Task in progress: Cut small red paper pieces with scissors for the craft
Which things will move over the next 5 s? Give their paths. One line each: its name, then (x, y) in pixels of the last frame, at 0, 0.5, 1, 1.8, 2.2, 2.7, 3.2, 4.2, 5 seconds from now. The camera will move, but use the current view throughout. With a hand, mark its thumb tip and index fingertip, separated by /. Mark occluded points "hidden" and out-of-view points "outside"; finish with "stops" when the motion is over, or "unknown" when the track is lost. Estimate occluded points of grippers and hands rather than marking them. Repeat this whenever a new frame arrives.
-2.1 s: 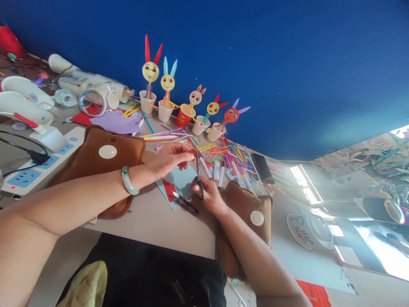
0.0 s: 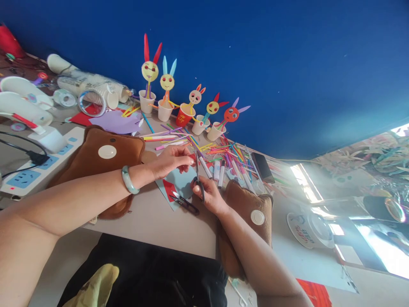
black-handled scissors: (197, 172) (198, 173) (198, 170) (209, 167) (205, 168) (213, 165) (200, 170) stops
small red paper piece: (194, 159) (194, 159) (193, 158) (193, 161) (197, 173) (199, 174) (197, 159) stops
left hand: (193, 162)/(190, 163) (194, 161)/(191, 163) (193, 160)/(188, 159) (194, 165)/(195, 163) (194, 182)/(201, 171) (200, 177)/(197, 178) (196, 160)/(193, 161) stops
right hand: (193, 186)/(197, 191) (193, 185)/(198, 191) (194, 184)/(198, 190) (197, 177)/(200, 182) (193, 179)/(197, 183) (199, 174)/(201, 177) (193, 183)/(194, 186) stops

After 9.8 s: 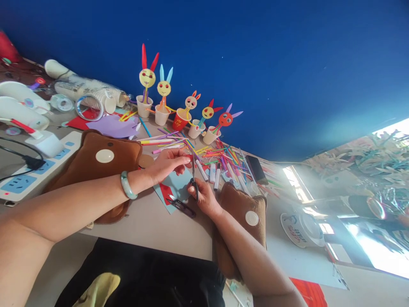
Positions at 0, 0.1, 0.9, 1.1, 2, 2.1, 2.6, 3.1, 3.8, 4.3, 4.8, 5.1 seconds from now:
black-handled scissors: (193, 174) (193, 174) (194, 174) (193, 174) (193, 175) (193, 175) (193, 175) (197, 171) (204, 169) (206, 169) (205, 169) (204, 171)
small red paper piece: (190, 159) (191, 159) (191, 158) (190, 158) (189, 157) (189, 157) (188, 157) (188, 156) (192, 178) (194, 178) (195, 178) (190, 167)
left hand: (192, 159)/(188, 162) (191, 159)/(188, 162) (191, 159)/(187, 162) (191, 158)/(187, 160) (190, 156)/(185, 160) (190, 156)/(185, 159) (190, 155)/(185, 158) (190, 156)/(186, 159) (193, 179)/(189, 183) (194, 178)/(192, 178) (194, 180)/(192, 178) (191, 167)/(190, 170)
right hand: (186, 186)/(193, 193) (186, 185)/(193, 192) (186, 186)/(194, 192) (186, 185)/(194, 192) (185, 186)/(194, 193) (185, 186)/(194, 193) (185, 186)/(194, 193) (188, 182)/(194, 191) (193, 179)/(197, 183) (193, 178)/(196, 181) (191, 180)/(195, 183) (192, 179)/(195, 184)

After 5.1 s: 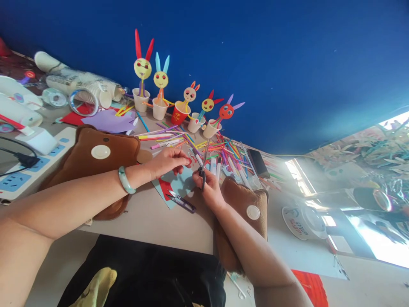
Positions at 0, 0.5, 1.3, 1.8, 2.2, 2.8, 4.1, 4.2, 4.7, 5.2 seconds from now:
black-handled scissors: (204, 165) (194, 168) (192, 170) (192, 170) (192, 170) (205, 162) (199, 167) (197, 168) stops
small red paper piece: (189, 161) (187, 154) (187, 155) (187, 155) (187, 155) (192, 171) (191, 160) stops
left hand: (191, 162)/(189, 165) (188, 154)/(185, 157) (187, 155)/(185, 158) (187, 155)/(186, 160) (187, 155)/(186, 159) (192, 170)/(191, 173) (191, 160)/(190, 165) stops
right hand: (192, 174)/(195, 179) (187, 178)/(197, 185) (187, 181)/(196, 188) (187, 181)/(196, 188) (186, 180)/(197, 187) (194, 172)/(197, 178) (190, 176)/(194, 183) (189, 179)/(193, 184) stops

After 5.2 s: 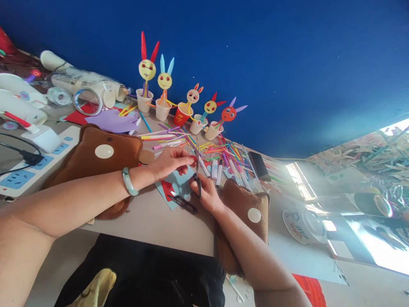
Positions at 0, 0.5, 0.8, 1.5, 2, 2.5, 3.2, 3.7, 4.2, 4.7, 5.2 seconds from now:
left hand: (195, 159)/(193, 163) (195, 161)/(193, 164) (195, 158)/(191, 161) (196, 158)/(192, 163) (194, 157)/(190, 161) (194, 159)/(189, 164) (194, 158)/(189, 164) (189, 158)/(188, 160) (188, 162)/(187, 164) stops

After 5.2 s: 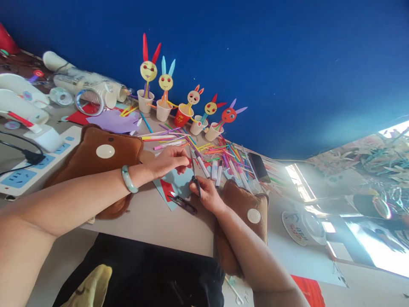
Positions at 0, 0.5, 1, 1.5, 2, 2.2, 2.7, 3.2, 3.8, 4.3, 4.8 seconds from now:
black-handled scissors: (194, 171) (204, 164) (208, 163) (208, 165) (209, 166) (209, 166) (205, 164) (203, 166) (220, 166) (223, 167) (219, 167)
small red paper piece: (189, 161) (183, 153) (192, 164) (193, 171) (184, 169) (193, 175) (195, 174) (193, 175) (153, 116) (157, 124) (166, 131)
left hand: (189, 163)/(188, 165) (187, 152)/(186, 155) (198, 164)/(191, 164) (201, 172)/(191, 172) (191, 170)/(186, 168) (198, 182)/(195, 175) (196, 178)/(192, 179) (194, 178)/(189, 179) (156, 120)/(151, 123) (158, 126)/(155, 129) (167, 134)/(163, 137)
right hand: (188, 182)/(197, 190) (196, 173)/(197, 184) (201, 167)/(199, 177) (200, 171)/(201, 178) (201, 173)/(202, 178) (201, 173)/(202, 178) (197, 174)/(199, 179) (194, 176)/(197, 179) (214, 165)/(207, 174) (219, 163)/(207, 176) (212, 165)/(202, 176)

